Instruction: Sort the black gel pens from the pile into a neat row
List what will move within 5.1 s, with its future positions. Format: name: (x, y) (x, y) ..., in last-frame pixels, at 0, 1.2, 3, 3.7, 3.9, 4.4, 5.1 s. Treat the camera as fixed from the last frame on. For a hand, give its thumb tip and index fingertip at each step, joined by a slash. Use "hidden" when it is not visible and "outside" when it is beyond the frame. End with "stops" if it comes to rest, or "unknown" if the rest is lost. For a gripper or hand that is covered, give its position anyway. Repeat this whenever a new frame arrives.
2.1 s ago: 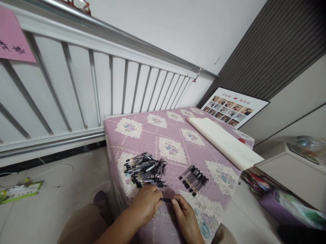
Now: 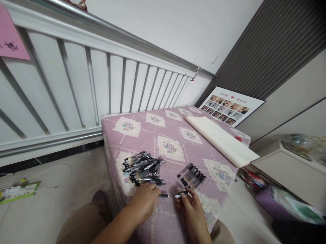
black gel pen: (159, 195) (165, 197) (199, 189) (205, 188) stops
black gel pen: hidden hidden hidden (155, 183) (155, 183) (156, 187) (158, 197)
clear and black pen cap: (181, 195) (172, 196) (208, 183) (213, 184) stops
left hand: (158, 197)/(159, 197) (162, 198)/(166, 197) unknown
right hand: (181, 192)/(185, 186) (175, 195)/(173, 187) (211, 182)/(209, 180) (176, 190)/(171, 191) (167, 189)/(162, 189) (166, 185)/(160, 186) (168, 181)/(163, 182)

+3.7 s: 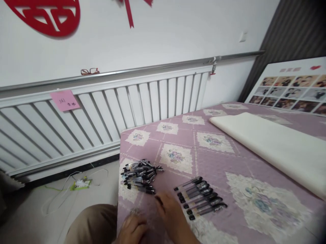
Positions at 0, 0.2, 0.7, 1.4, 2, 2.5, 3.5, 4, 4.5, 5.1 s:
black gel pen: (141, 188) (141, 188) (141, 192) (142, 203) (136, 201) (136, 200) (136, 200) stops
right hand: (159, 200)/(154, 199) (154, 198)/(149, 197) (156, 194)/(151, 194) (158, 190)/(155, 191) (159, 192)/(156, 194) (155, 195)/(149, 193) (152, 196)/(150, 196) (151, 201)/(147, 199) (151, 202)/(146, 200) (151, 203)/(146, 202)

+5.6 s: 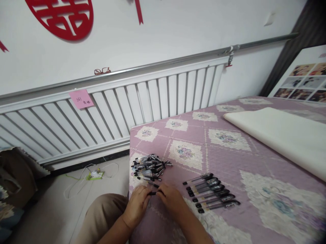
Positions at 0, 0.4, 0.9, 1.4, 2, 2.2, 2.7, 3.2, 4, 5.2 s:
clear and black pen cap: hidden hidden hidden hidden hidden hidden hidden hidden (167, 181) (158, 195)
right hand: (158, 191)/(157, 194) (159, 193)/(156, 190) (158, 193)/(157, 194) (158, 194)/(156, 193) (157, 191)/(157, 193) (157, 192)/(158, 194) (160, 181)/(157, 171) (166, 179)/(163, 174) (168, 181)/(164, 179) (161, 197)/(155, 194)

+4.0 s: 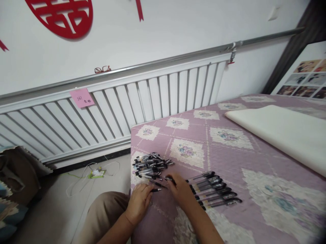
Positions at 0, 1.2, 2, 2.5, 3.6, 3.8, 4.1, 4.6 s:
black gel pen: (150, 191) (152, 193) (153, 190) (153, 192) (189, 171) (194, 171) (198, 173) (198, 173)
clear and black pen cap: (169, 179) (160, 193) (165, 189) (164, 190) (199, 169) (204, 169) (208, 171) (208, 172)
left hand: (151, 192)/(155, 187) (150, 194)/(156, 189) (150, 193)/(154, 189) (150, 193)/(153, 192) (183, 173)/(185, 174) (189, 173)/(190, 174) (193, 175)/(193, 175) (188, 172)/(189, 172)
right hand: (170, 179)/(166, 177) (162, 195)/(156, 192) (167, 192)/(160, 188) (166, 193)/(159, 189) (236, 172)/(231, 171) (238, 172)/(233, 171) (235, 172)/(229, 170) (226, 171)/(221, 169)

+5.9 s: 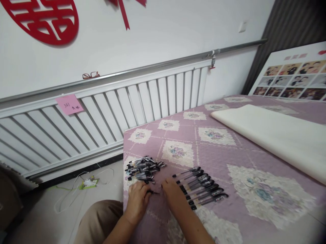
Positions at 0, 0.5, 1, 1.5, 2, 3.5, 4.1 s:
right hand: (166, 186)/(161, 190) (162, 188)/(158, 185) (160, 191)/(156, 186) (160, 190)/(155, 187) (159, 194)/(153, 192) (157, 193)/(154, 194) (156, 193)/(155, 197)

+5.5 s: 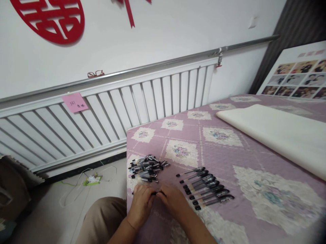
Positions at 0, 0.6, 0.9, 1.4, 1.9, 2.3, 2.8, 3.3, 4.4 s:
left hand: (152, 195)/(157, 192) (152, 195)/(157, 191) (152, 194)/(157, 191) (152, 194)/(157, 191) (152, 195)/(157, 191) (151, 193)/(154, 184) (150, 194)/(154, 191) stops
right hand: (159, 193)/(159, 195) (159, 193)/(158, 193) (159, 193)/(158, 193) (161, 194)/(158, 190) (160, 193)/(159, 195) (164, 190)/(162, 192) (165, 191)/(165, 196) (165, 192)/(163, 190) (163, 190)/(164, 194)

